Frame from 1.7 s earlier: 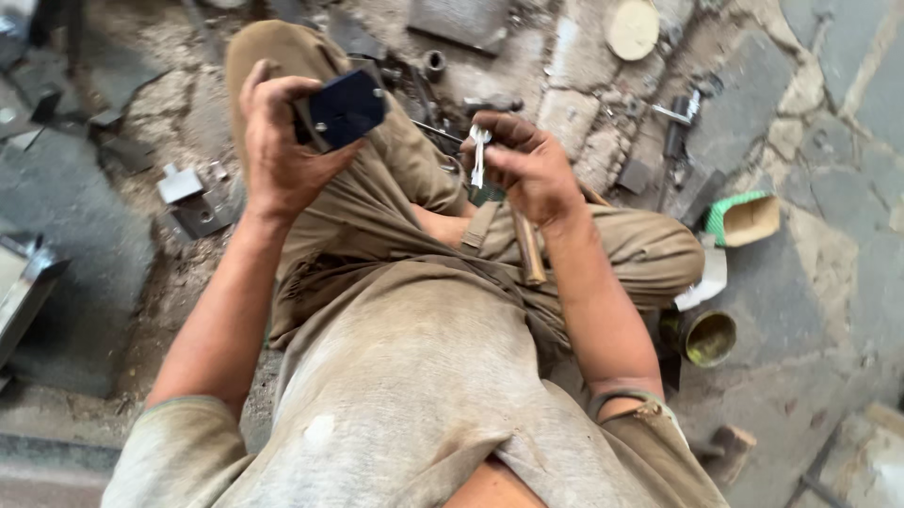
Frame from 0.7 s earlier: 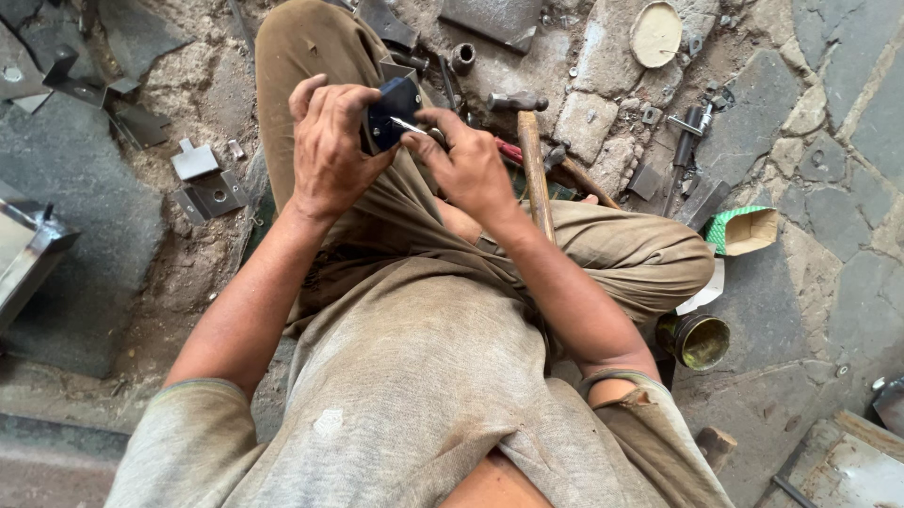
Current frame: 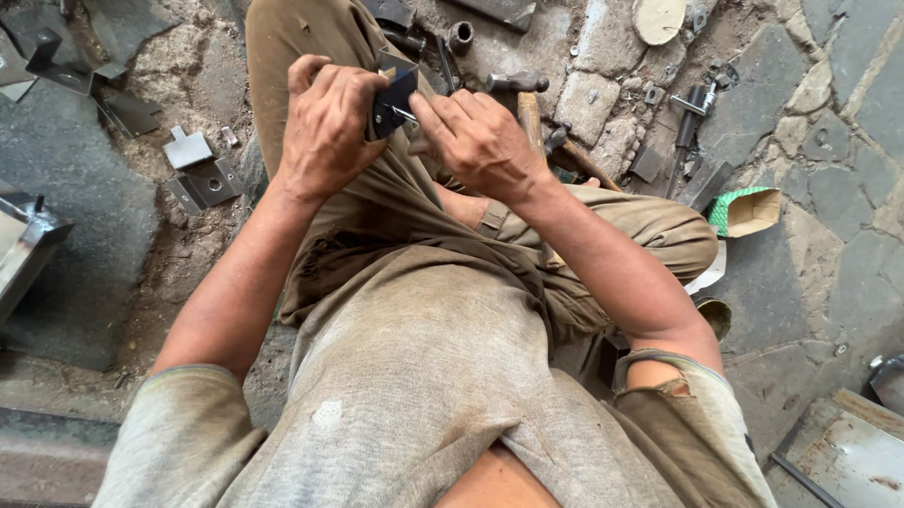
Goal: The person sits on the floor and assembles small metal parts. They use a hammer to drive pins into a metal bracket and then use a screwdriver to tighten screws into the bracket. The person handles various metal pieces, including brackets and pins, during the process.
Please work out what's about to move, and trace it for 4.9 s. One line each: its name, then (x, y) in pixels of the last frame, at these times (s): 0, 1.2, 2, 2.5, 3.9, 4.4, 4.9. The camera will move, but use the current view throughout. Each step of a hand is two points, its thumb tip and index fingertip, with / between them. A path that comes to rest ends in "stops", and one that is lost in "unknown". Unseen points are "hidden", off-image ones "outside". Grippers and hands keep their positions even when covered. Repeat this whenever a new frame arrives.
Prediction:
dark blue lock body: (393, 99) (294, 41) (286, 63) (240, 81) (360, 105) (362, 103) (276, 106)
bunch of silver keys: (405, 114) (436, 56) (400, 158) (410, 149) (405, 131) (411, 110) (420, 207)
left hand: (385, 123)/(376, 85) (315, 78)/(251, 25) (314, 98)/(242, 45) (278, 112)/(198, 74) (359, 129)/(331, 87) (365, 125)/(332, 86) (300, 140)/(231, 98)
right hand: (414, 144)/(420, 98) (465, 36)/(448, 47) (408, 171)/(399, 158) (438, 160)/(432, 147) (434, 133)/(422, 115) (443, 132)/(439, 100) (437, 216)/(436, 196)

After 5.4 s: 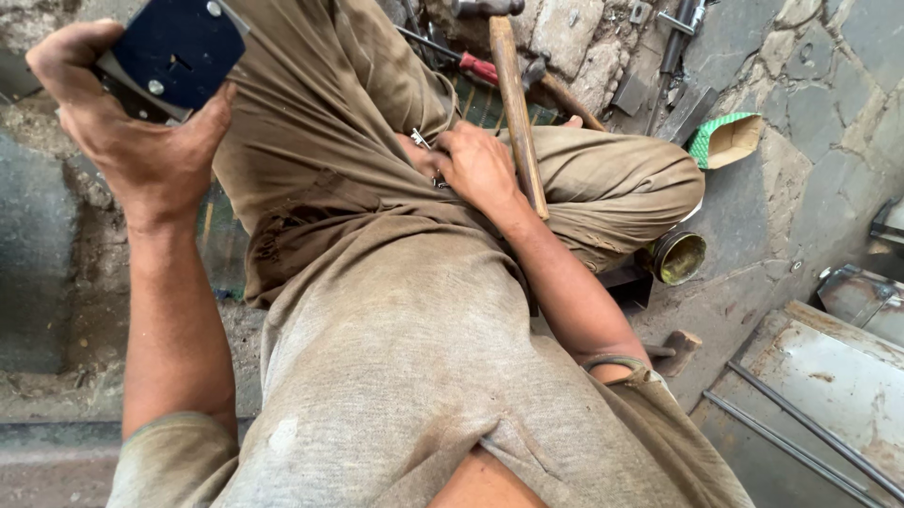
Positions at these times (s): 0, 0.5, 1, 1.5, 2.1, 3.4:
dark blue lock body: (177, 51) (265, 43) (297, 15) (308, 15) (304, 27) (312, 28)
bunch of silver keys: (427, 150) (436, 97) (349, 16) (390, 21) (406, 71) (359, 61)
left hand: (216, 100)/(120, 50) (286, 66)/(215, 19) (300, 45)/outside (326, 48)/outside (310, 58)/(258, 8) (318, 55)/(271, 3)
right hand: (433, 157)/(443, 144) (440, 119)/(445, 114) (384, 73)/(363, 21) (407, 57)/(393, 34) (401, 85)/(393, 49) (373, 39)/(370, 21)

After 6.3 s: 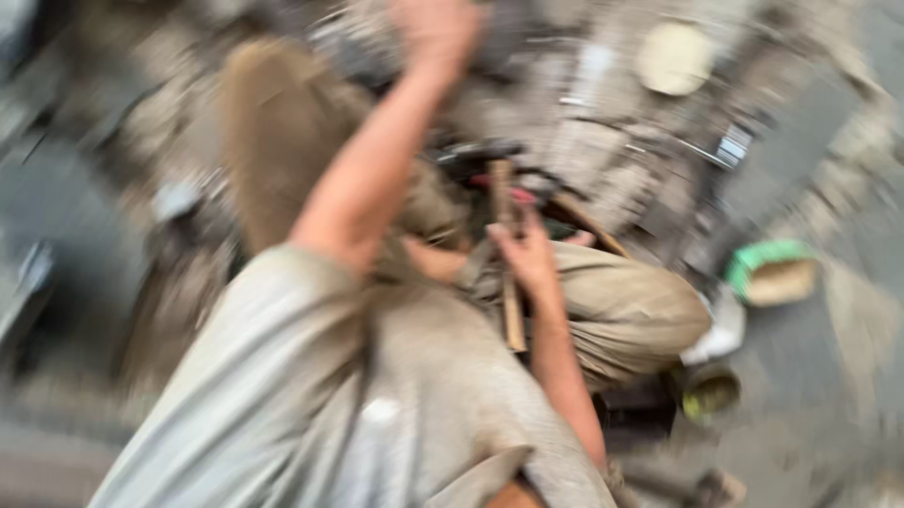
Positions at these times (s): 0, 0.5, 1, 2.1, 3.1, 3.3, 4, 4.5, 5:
hammer with dark slim handle: (586, 223) (586, 223) hidden hidden (584, 208) (625, 215) outside (476, 25) (579, 164)
shiny bent metal plate with tab: (175, 199) (175, 199) (175, 199) (110, 134) hidden hidden hidden hidden hidden
right hand: (492, 227)/(512, 194) (522, 207)/(531, 188) (529, 187)/(539, 181) (473, 110)/(544, 30) (576, 230)/(593, 207) (587, 216)/(608, 193) (538, 73)/(548, 12) (518, 70)/(515, 20) (582, 151)/(587, 128)

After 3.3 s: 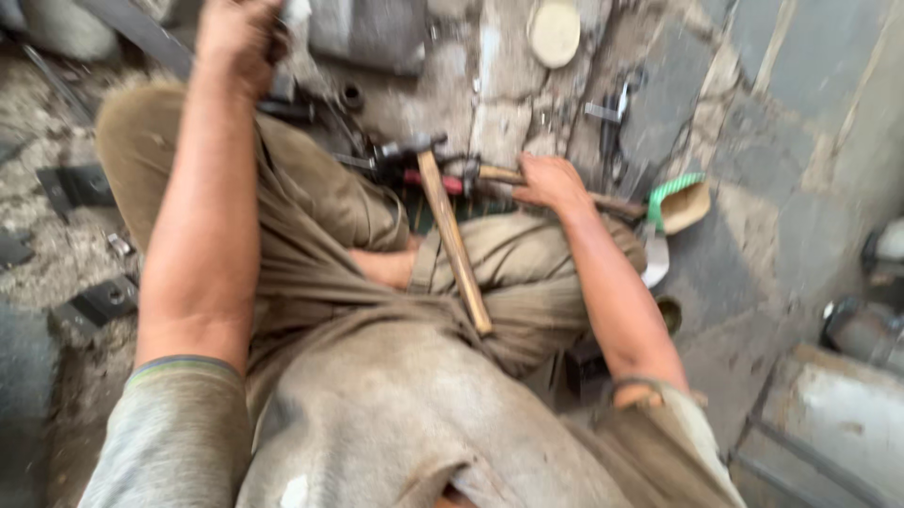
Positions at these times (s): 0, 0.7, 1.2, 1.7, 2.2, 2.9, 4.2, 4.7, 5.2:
hammer with dark slim handle: (544, 183) outside (361, 26) (489, 147) (486, 178) (440, 44) (490, 175) (488, 177) (476, 181)
U-shaped steel bracket with hole: (107, 301) (107, 301) (107, 301) (107, 301) (107, 301) (107, 301) (107, 301) (107, 301) outside
right hand: (512, 193)/(524, 168) (434, 64)/(430, 4) (414, 66)/(400, 17) (491, 132)/(490, 111) (476, 161)/(468, 163) (456, 97)/(470, 43) (486, 166)/(482, 147) (481, 175)/(479, 158) (478, 164)/(489, 137)

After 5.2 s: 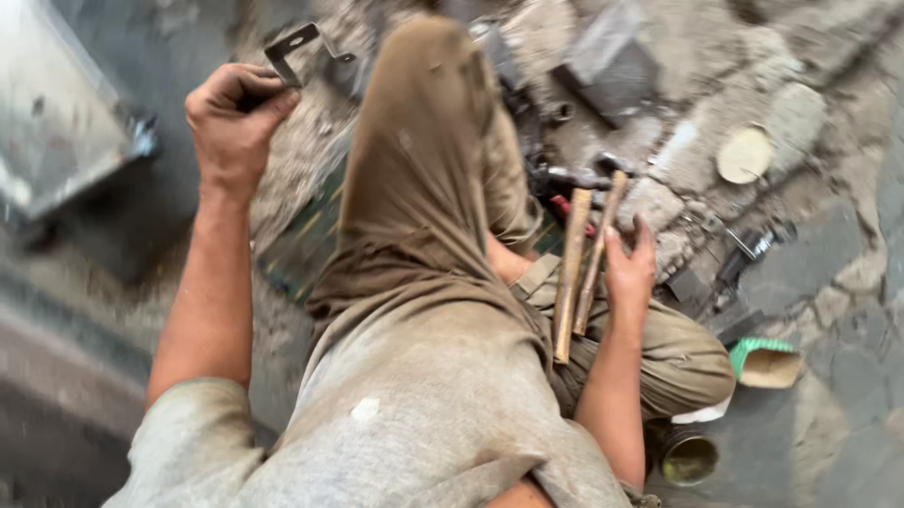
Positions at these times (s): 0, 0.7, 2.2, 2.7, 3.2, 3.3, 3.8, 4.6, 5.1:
hammer with dark slim handle: (600, 243) (570, 303) (653, 61) (653, 122) (657, 124) (645, 158) (595, 294) hidden hidden
U-shaped steel bracket with hole: (301, 49) (622, 104) (592, 66) (587, 64) (582, 62) (580, 63) (612, 141) (560, 124) (525, 18)
left hand: (301, 96)/(287, 90) (578, 89)/(583, 72) (583, 50)/(577, 55) (573, 53)/(571, 45) (556, 53)/(557, 49) (555, 53)/(555, 51) (587, 111)/(583, 105) (491, 121)/(496, 98) (338, 78)/(331, 62)
right hand: (612, 229)/(633, 213) (623, 117)/(618, 111) (636, 115)/(656, 73) (625, 170)/(659, 140) (624, 163)/(666, 133) (618, 187)/(642, 167) (637, 166)/(642, 147) (580, 147)/(572, 143) (544, 84)/(552, 70)

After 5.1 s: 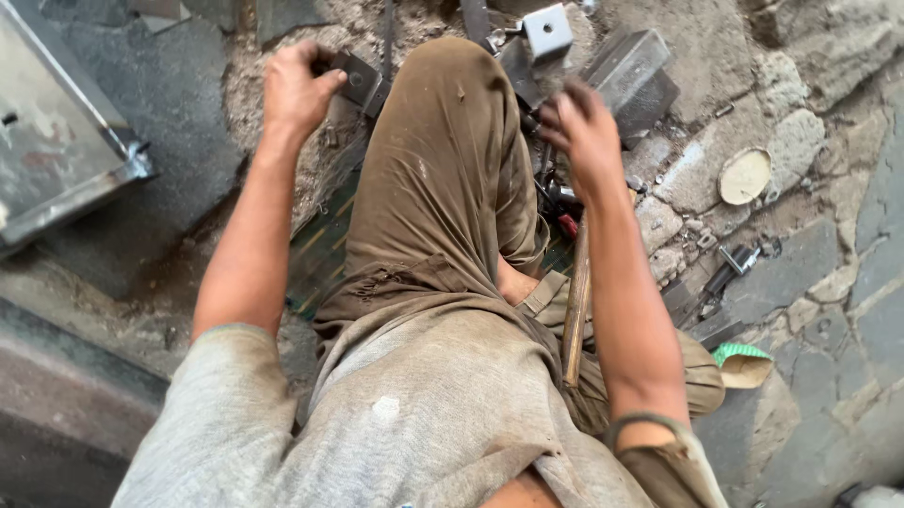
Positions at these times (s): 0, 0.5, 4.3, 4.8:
hammer with dark slim handle: hidden hidden (679, 152) (640, 159)
U-shaped steel bracket with hole: (359, 82) (603, 118) hidden hidden
left hand: (342, 73)/(335, 56) (546, 112)/(544, 111) unknown
right hand: (562, 97)/(569, 79) (629, 171)/(598, 155) (644, 171)/(650, 188) (618, 201)/(622, 211)

